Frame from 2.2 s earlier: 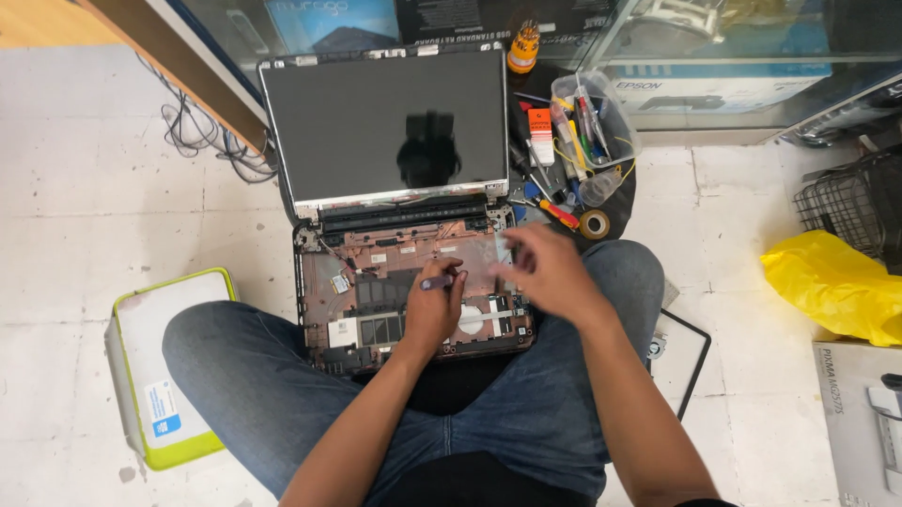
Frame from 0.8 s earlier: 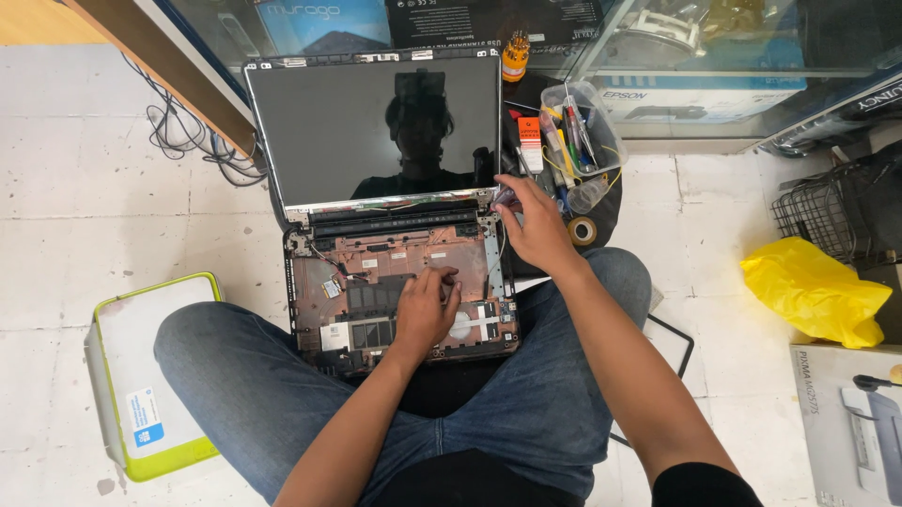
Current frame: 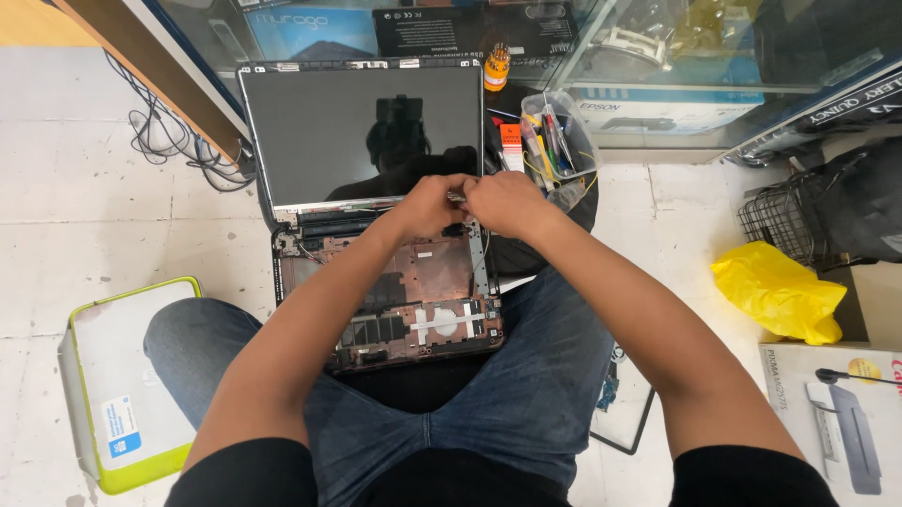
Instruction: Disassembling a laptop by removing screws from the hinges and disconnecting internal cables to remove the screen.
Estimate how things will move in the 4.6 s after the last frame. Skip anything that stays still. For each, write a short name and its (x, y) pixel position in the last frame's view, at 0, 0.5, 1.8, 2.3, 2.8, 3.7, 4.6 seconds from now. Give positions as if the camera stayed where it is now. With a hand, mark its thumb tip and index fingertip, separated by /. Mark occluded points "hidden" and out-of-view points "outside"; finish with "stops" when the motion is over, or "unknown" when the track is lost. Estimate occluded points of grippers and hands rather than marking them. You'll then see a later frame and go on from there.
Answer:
right hand: (472, 197)/(488, 204) (477, 200)/(487, 200) (476, 211)/(484, 199) (483, 212)/(468, 197) (474, 212)/(465, 191) (480, 205)/(474, 197) (480, 197)/(491, 186)

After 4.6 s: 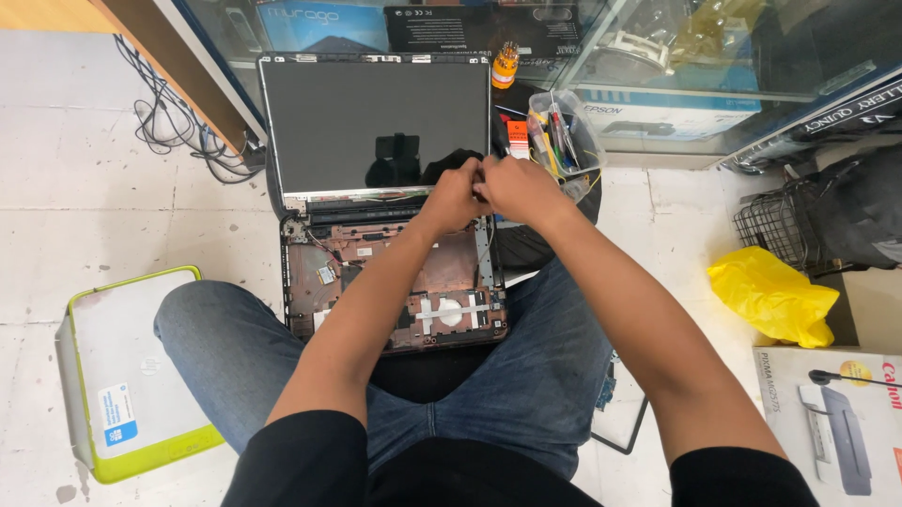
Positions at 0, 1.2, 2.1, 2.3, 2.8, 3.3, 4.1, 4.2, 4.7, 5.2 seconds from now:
gray-handled screwdriver: (479, 186) (473, 191) hidden hidden hidden hidden hidden hidden (510, 170) (516, 184)
left hand: (495, 207)/(484, 178) (487, 204)/(485, 172) (425, 85)/(399, 27) (408, 94)/(374, 49) (415, 94)/(369, 52) stops
right hand: (485, 188)/(496, 177) (486, 198)/(479, 184) (475, 199)/(496, 195) (480, 200)/(498, 198) (487, 204)/(484, 186) (469, 213)/(491, 193) (505, 210)/(483, 207) (503, 207)/(481, 195) (516, 210)/(506, 202) (474, 216)/(480, 214)

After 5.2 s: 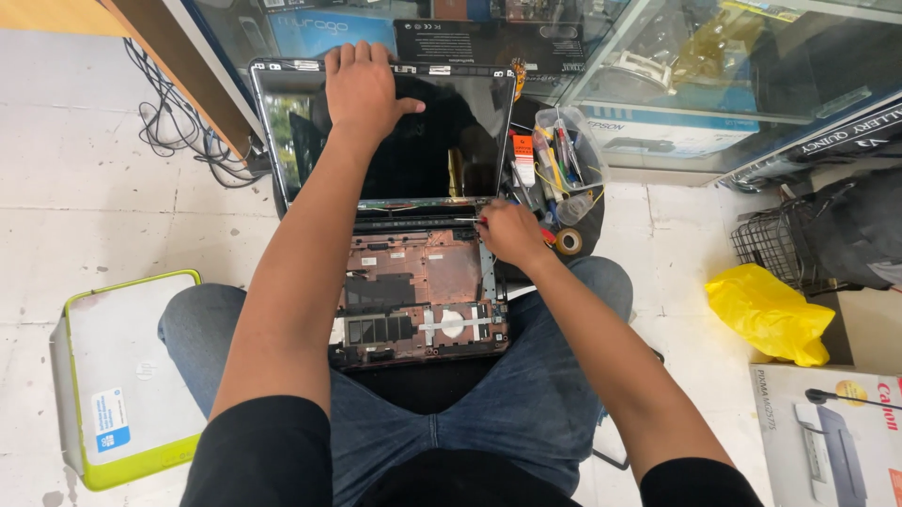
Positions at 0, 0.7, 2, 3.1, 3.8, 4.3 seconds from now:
laptop screen assembly: (385, 138) (385, 137) (386, 137) (388, 132) (397, 129) (406, 117)
small red screwdriver: (479, 220) (477, 207) (467, 221) (520, 182) (521, 171) (524, 178)
left hand: (423, 102)/(378, 60) (424, 103)/(379, 62) (421, 104)/(377, 62) (423, 98)/(387, 56) (266, 124)/(257, 132) (284, 136)/(289, 142)
right hand: (479, 225)/(485, 223) (477, 228)/(489, 238) (480, 231)/(489, 225) (508, 180)/(514, 162) (498, 172)/(496, 161) (503, 174)/(503, 164)

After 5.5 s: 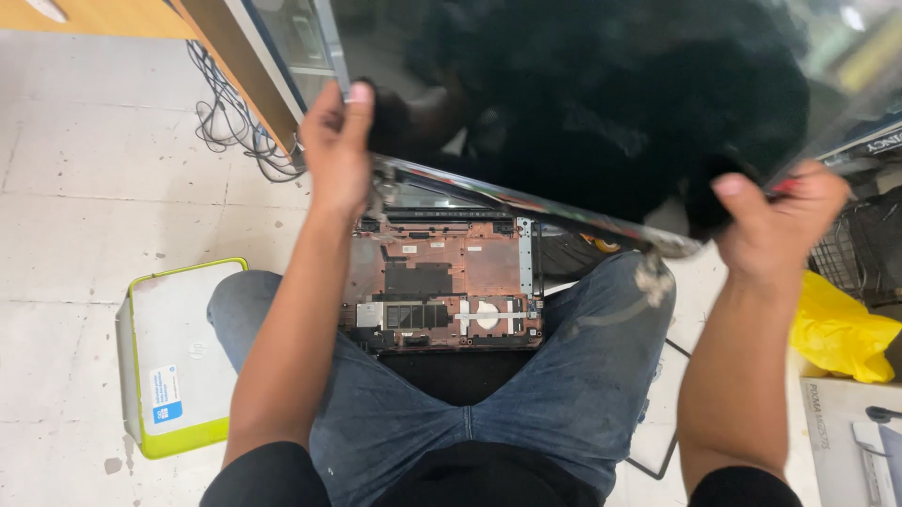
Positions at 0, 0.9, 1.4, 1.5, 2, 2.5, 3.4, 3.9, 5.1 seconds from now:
laptop screen assembly: (606, 92) outside (691, 435) (679, 426) (670, 406) (668, 404) hidden hidden hidden
small red screwdriver: (786, 184) outside hidden hidden hidden hidden (745, 280) (519, 200) (510, 204)
left hand: (362, 87)/(377, 88) (312, 170)/(308, 166) (305, 184)/(308, 185) (304, 187)/(306, 189) (339, 208)/(340, 215) (343, 199)/(340, 204) (356, 221)/(355, 205) (361, 220)/(351, 189) (370, 223)/(369, 203)
right hand: (723, 176)/(744, 180) outside (690, 472)/(677, 476) (672, 464)/(659, 469) (635, 451)/(637, 452) (639, 455)/(639, 451) (727, 256)/(731, 248) (511, 219)/(513, 191) (504, 220)/(500, 201)

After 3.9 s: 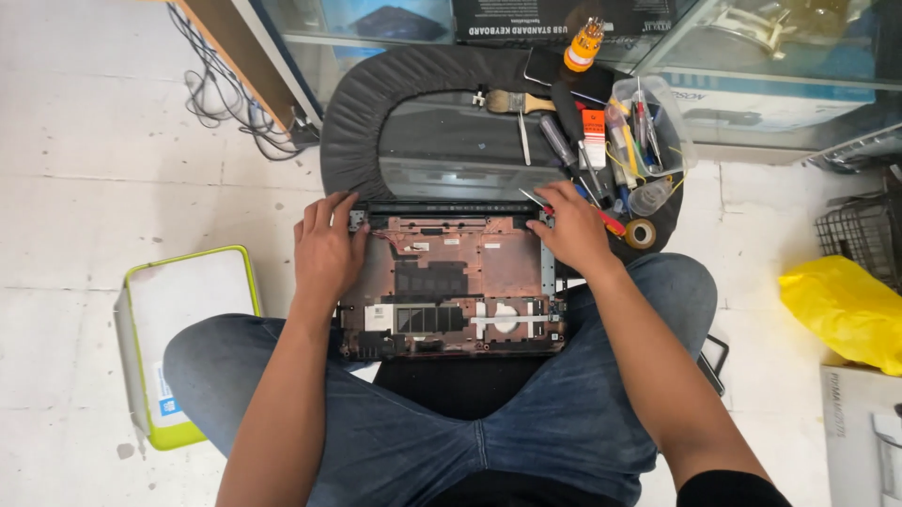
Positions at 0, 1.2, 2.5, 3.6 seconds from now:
laptop bottom chassis: (451, 282) (448, 287) (450, 291) (462, 302)
left hand: (366, 230)/(354, 196) (375, 231)/(374, 208) (371, 214)/(368, 206) (295, 206)/(316, 230)
right hand: (534, 228)/(537, 196) (526, 229)/(522, 206) (523, 227)/(523, 207) (705, 213)/(601, 209)

